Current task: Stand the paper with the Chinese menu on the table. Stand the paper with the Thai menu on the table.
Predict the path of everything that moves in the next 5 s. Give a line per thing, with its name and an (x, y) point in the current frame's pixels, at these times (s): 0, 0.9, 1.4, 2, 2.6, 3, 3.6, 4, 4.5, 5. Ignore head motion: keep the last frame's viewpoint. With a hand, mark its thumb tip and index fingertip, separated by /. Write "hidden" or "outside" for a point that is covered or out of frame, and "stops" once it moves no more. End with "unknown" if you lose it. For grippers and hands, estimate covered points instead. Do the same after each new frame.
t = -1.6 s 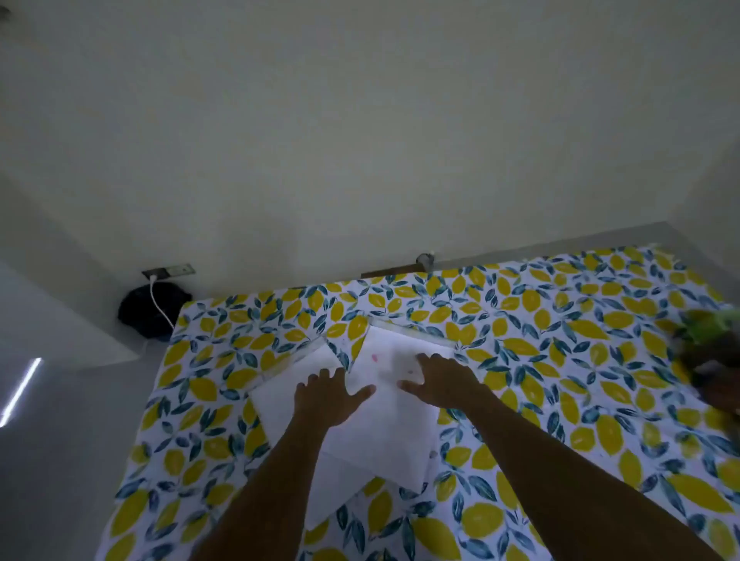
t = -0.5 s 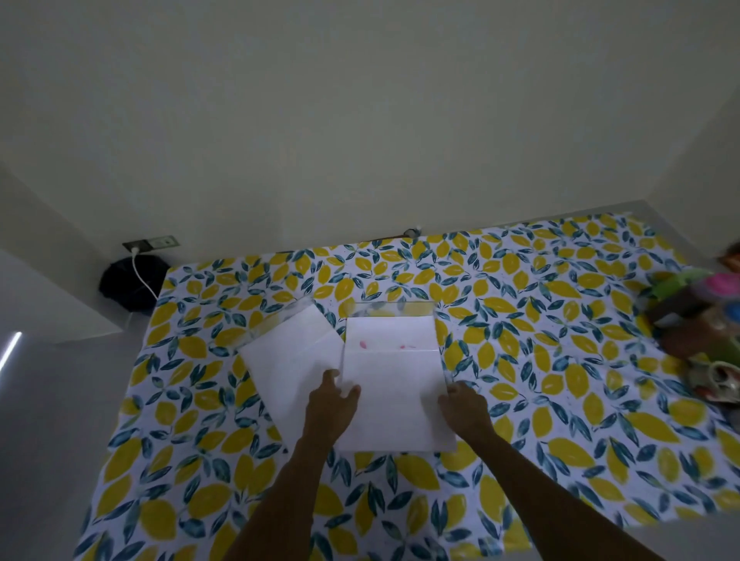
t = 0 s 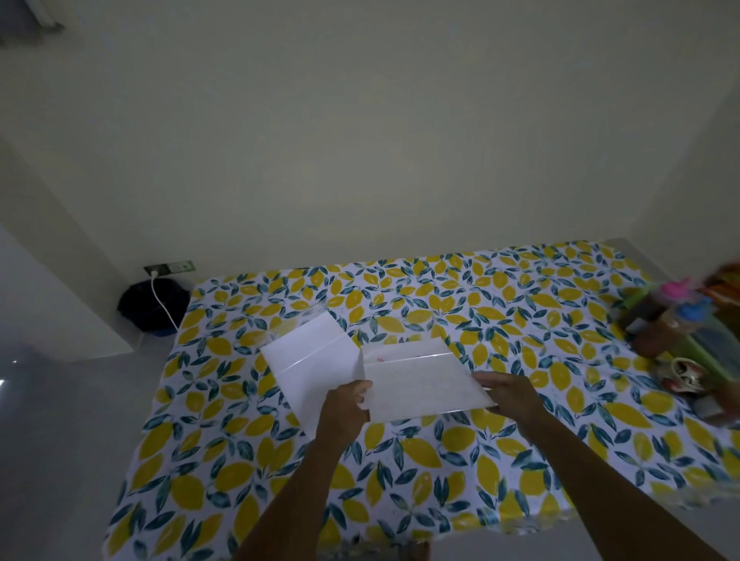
Chinese food menu stand with red lanterns: (419, 381) (406, 295) (399, 286) stops
Thai food menu stand with dish photos: (312, 368) (312, 368) (312, 368) (312, 368) (312, 368) (312, 368) (311, 377) (299, 406) (296, 390) (288, 317)
left hand: (373, 416)/(368, 389) (360, 291)/(359, 301) (361, 285)/(355, 293) (360, 306)/(350, 298) (293, 391)/(283, 379) (289, 398)/(279, 391) (264, 394)/(277, 389) (248, 421)/(254, 413) (239, 404)/(247, 393) (240, 316)/(234, 335)
right hand: (485, 390)/(475, 383) (448, 284)/(448, 290) (442, 278)/(443, 284) (439, 292)/(445, 285) (377, 364)/(380, 349) (363, 381)/(364, 363) (358, 375)/(348, 361) (348, 400)/(352, 394) (347, 390)/(340, 375) (335, 305)/(339, 319)

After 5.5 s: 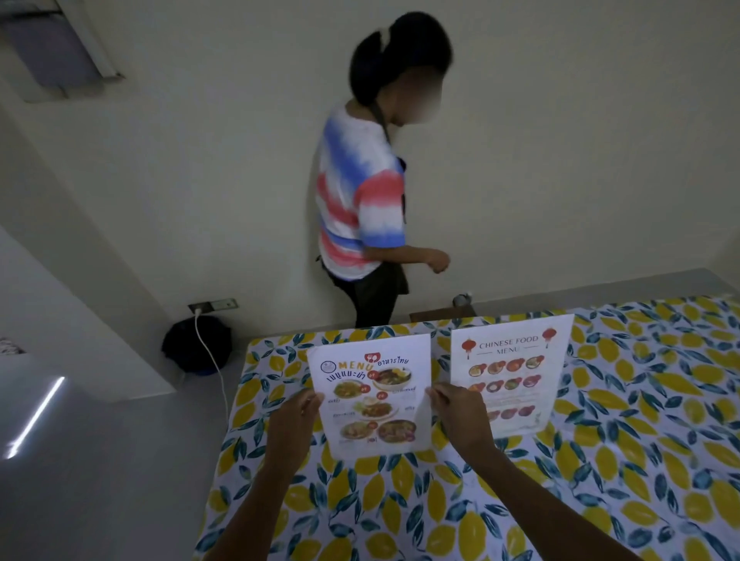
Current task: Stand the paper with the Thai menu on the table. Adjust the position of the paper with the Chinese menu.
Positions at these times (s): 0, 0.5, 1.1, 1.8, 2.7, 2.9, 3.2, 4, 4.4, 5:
Chinese food menu stand with red lanterns: (509, 377) (509, 377) (509, 377) (509, 377) (498, 380) (512, 382) (556, 372) (736, 281) (734, 272) (713, 269)
left hand: (321, 394)/(320, 410) (322, 389)/(323, 404) (331, 416)/(318, 402) (441, 454)/(425, 422) (463, 402)/(456, 398) (472, 399)/(468, 406) (518, 386)/(513, 392) (711, 288)/(701, 294) (720, 277)/(710, 277) (701, 271)/(691, 277)
right hand: (432, 389)/(435, 403) (430, 386)/(434, 401) (435, 389)/(444, 405) (545, 460)/(544, 444) (563, 389)/(565, 389) (577, 394)/(588, 398) (636, 387)/(648, 390) outside outside outside

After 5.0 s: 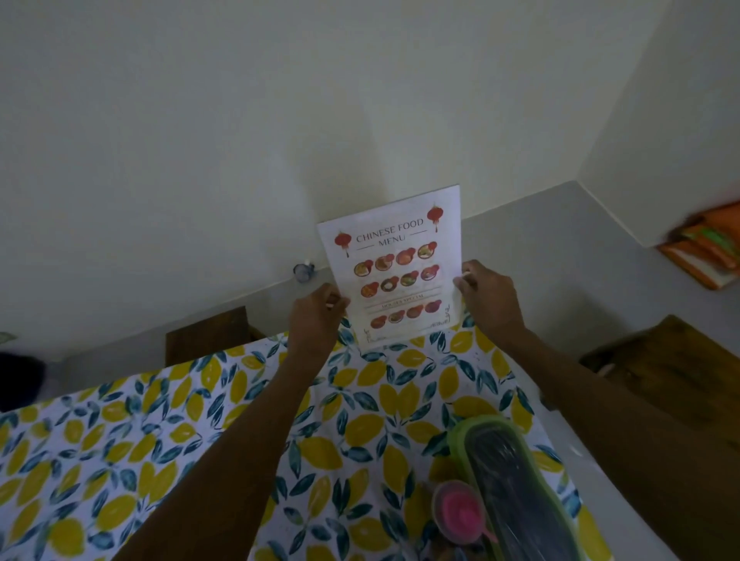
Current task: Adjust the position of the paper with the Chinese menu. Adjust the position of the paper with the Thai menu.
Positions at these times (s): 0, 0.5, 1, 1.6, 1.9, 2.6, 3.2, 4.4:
left hand: (344, 297)/(337, 305) (340, 306)/(335, 295) (264, 408)/(250, 381) outside outside outside outside outside
right hand: (458, 278)/(461, 276) (455, 280)/(464, 280) (345, 391)/(370, 356) outside outside outside outside outside

